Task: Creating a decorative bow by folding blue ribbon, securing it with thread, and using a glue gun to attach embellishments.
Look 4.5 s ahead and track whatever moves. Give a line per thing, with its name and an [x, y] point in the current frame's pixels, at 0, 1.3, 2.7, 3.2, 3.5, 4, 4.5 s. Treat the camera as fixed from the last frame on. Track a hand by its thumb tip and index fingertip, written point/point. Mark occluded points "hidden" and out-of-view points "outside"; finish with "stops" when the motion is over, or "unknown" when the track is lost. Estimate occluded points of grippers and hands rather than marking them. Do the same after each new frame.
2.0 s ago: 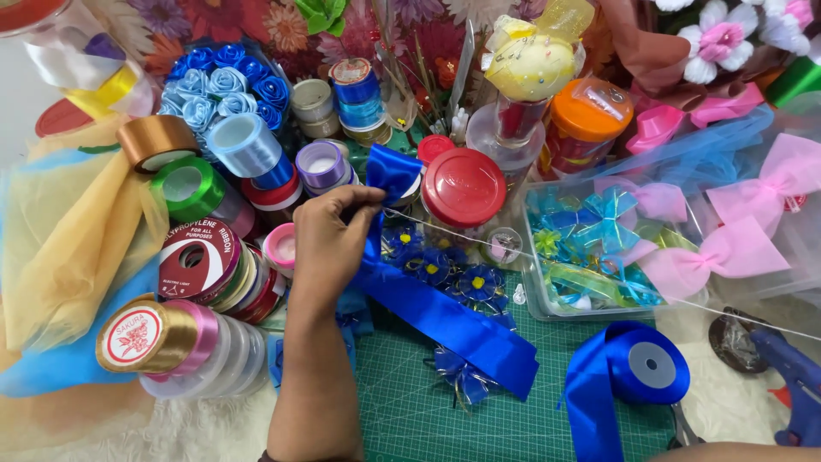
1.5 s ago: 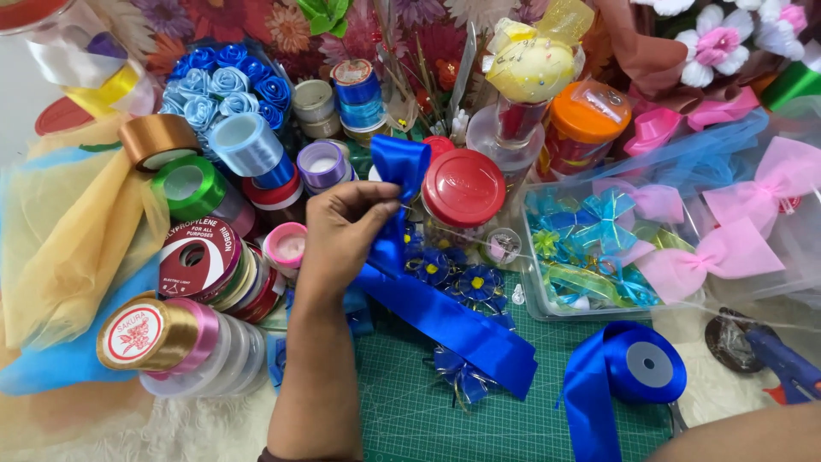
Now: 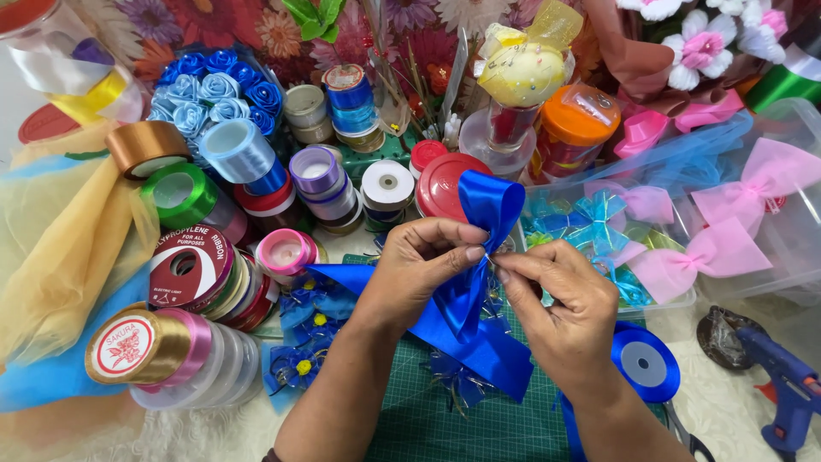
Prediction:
blue satin ribbon bow: [482, 252] [487, 256] [410, 202] [359, 186] [355, 185] [442, 223] [469, 239]
needle with white thread: [491, 261] [494, 263] hidden hidden hidden [472, 268] [479, 259]
left hand: [483, 255]/[482, 236] [491, 259]/[488, 238] [414, 204]/[414, 187] [364, 183]/[355, 166] [361, 182]/[350, 166] [449, 226]/[440, 208] [473, 241]/[467, 221]

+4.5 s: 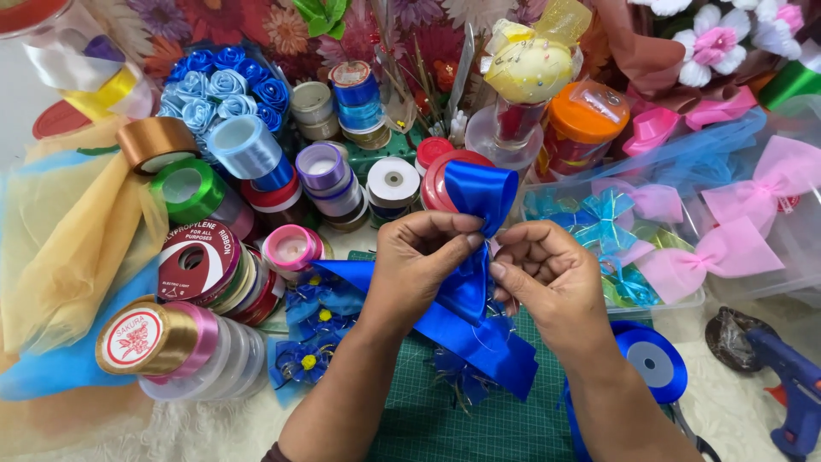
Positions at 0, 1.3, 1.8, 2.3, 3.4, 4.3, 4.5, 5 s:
blue satin ribbon bow: [480, 236] [387, 202] [398, 213] [448, 281] [469, 379] [478, 376] [483, 379] [485, 381]
needle with white thread: [491, 257] hidden hidden hidden outside stops
black-handled scissors: [694, 436] [694, 436] [694, 436] [694, 436] [686, 448] outside outside outside
left hand: [484, 238]/[478, 219] [382, 205]/[393, 191] [389, 218]/[401, 208] [443, 279]/[446, 269] [467, 395]/[472, 366] [472, 388]/[477, 362] [476, 390]/[484, 367] [481, 391]/[488, 367]

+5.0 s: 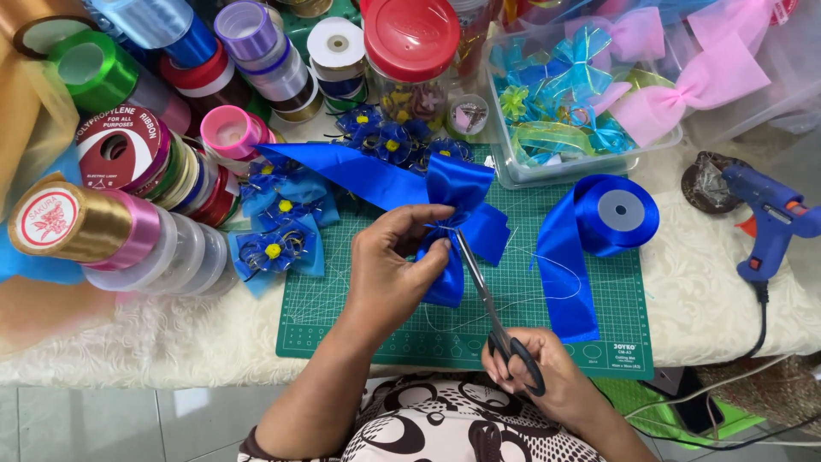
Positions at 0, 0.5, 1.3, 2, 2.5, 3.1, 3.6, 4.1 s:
blue satin ribbon bow: [449, 228] [450, 229] [412, 214] [495, 266] [508, 311] [502, 298] [502, 284] [489, 308]
black-handled scissors: [499, 334] [498, 333] [685, 308] [658, 284] stops
left hand: [446, 240]/[452, 214] [447, 240]/[453, 214] [417, 235]/[403, 204] [482, 286]/[469, 197] [476, 315]/[481, 323] [477, 290]/[485, 260] [475, 274]/[484, 255] [461, 355]/[479, 342]
right hand: [506, 362]/[503, 379] [494, 360]/[494, 380] [669, 333]/[697, 348] [511, 245]/[539, 204] [520, 326]/[542, 332] [531, 297]/[543, 281] [610, 274]/[630, 248] [741, 230]/[779, 224]

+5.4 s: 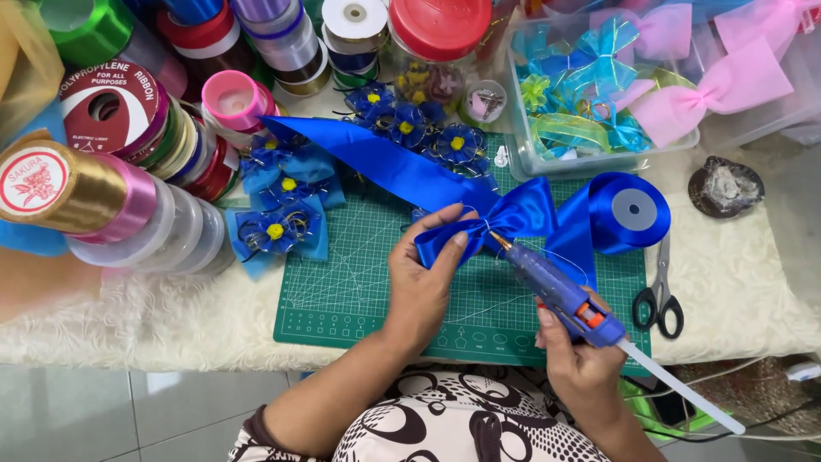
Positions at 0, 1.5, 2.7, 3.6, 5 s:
blue satin ribbon bow: [486, 226] [488, 226] [486, 226] [482, 224] [344, 179]
blue hot glue gun: [567, 298] [569, 294] [567, 296] [562, 296] [791, 211]
left hand: [464, 235]/[461, 209] [466, 239]/[462, 210] [465, 238]/[459, 210] [458, 232]/[453, 206] [318, 195]/[305, 172]
right hand: [542, 315]/[544, 300] [545, 309]/[556, 288] [538, 309]/[546, 298] [535, 311]/[550, 297] [739, 270]/[750, 266]

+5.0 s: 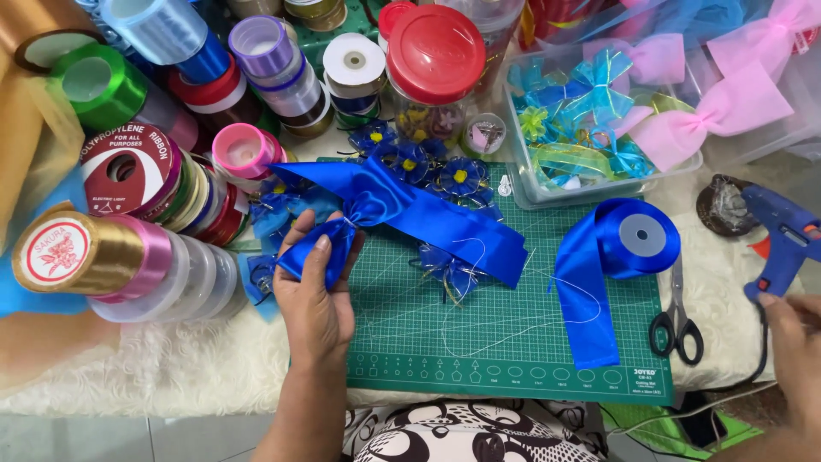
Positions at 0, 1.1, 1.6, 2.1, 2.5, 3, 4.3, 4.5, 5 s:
blue satin ribbon bow: [349, 222] [351, 175] [475, 103] [588, 146] [631, 207] [636, 215] [556, 132] stops
blue ribbon flower with yellow center: [460, 176] [515, 142] [581, 201] [602, 213] [621, 263] [650, 269] [569, 153] [566, 154] [567, 147]
left hand: [324, 240]/[311, 217] [327, 195]/[300, 163] [444, 112]/[428, 59] [537, 184]/[549, 111] [572, 254]/[596, 194] [578, 286]/[625, 237] [547, 159]/[496, 40] [552, 161]/[494, 36] [552, 156]/[502, 32]
right hand: [753, 289]/[764, 284] [538, 150]/[533, 126] [628, 197]/[614, 180] [640, 218]/[623, 212] [648, 244]/[632, 245] [674, 240]/[658, 233] [620, 173]/[662, 2] [571, 155]/[636, 25] [561, 155]/[609, 45]

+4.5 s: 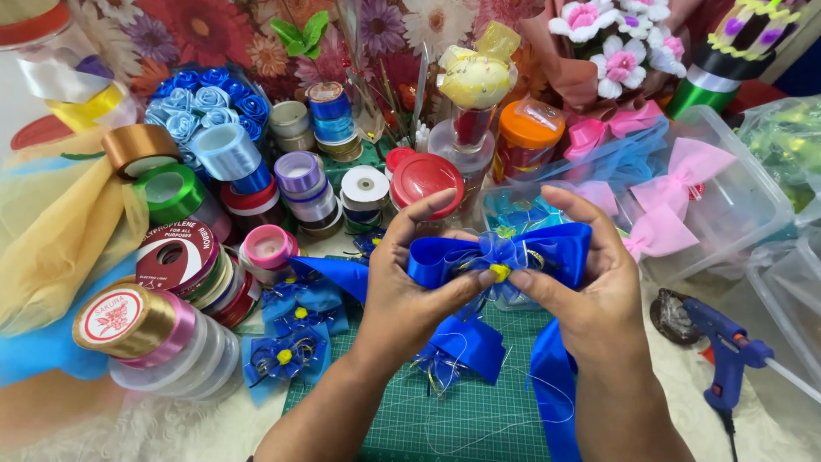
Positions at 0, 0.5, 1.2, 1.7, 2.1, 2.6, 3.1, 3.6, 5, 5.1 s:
blue satin ribbon bow: [500, 258] [501, 256] [497, 254] [491, 248] [492, 248] [493, 222] [489, 232] stops
blue ribbon flower with yellow center: [500, 271] [501, 266] [491, 262] [489, 258] [488, 256] [504, 228] [491, 238] [486, 235] [500, 236] [499, 238]
left hand: [494, 275]/[455, 195] [494, 271]/[459, 194] [487, 266]/[453, 192] [484, 259]/[448, 181] [483, 258]/[448, 187] [462, 247]/[424, 167] [483, 240]/[422, 176] [486, 241]/[432, 180] [506, 252]/[481, 208] [507, 252]/[480, 208]
right hand: [512, 271]/[547, 192] [505, 271]/[533, 202] [495, 262]/[528, 221] [494, 260]/[517, 201] [490, 255]/[518, 217] [511, 228]/[521, 198] [502, 241]/[519, 216] [496, 237]/[510, 212] [501, 245]/[518, 203] [500, 247]/[516, 207]

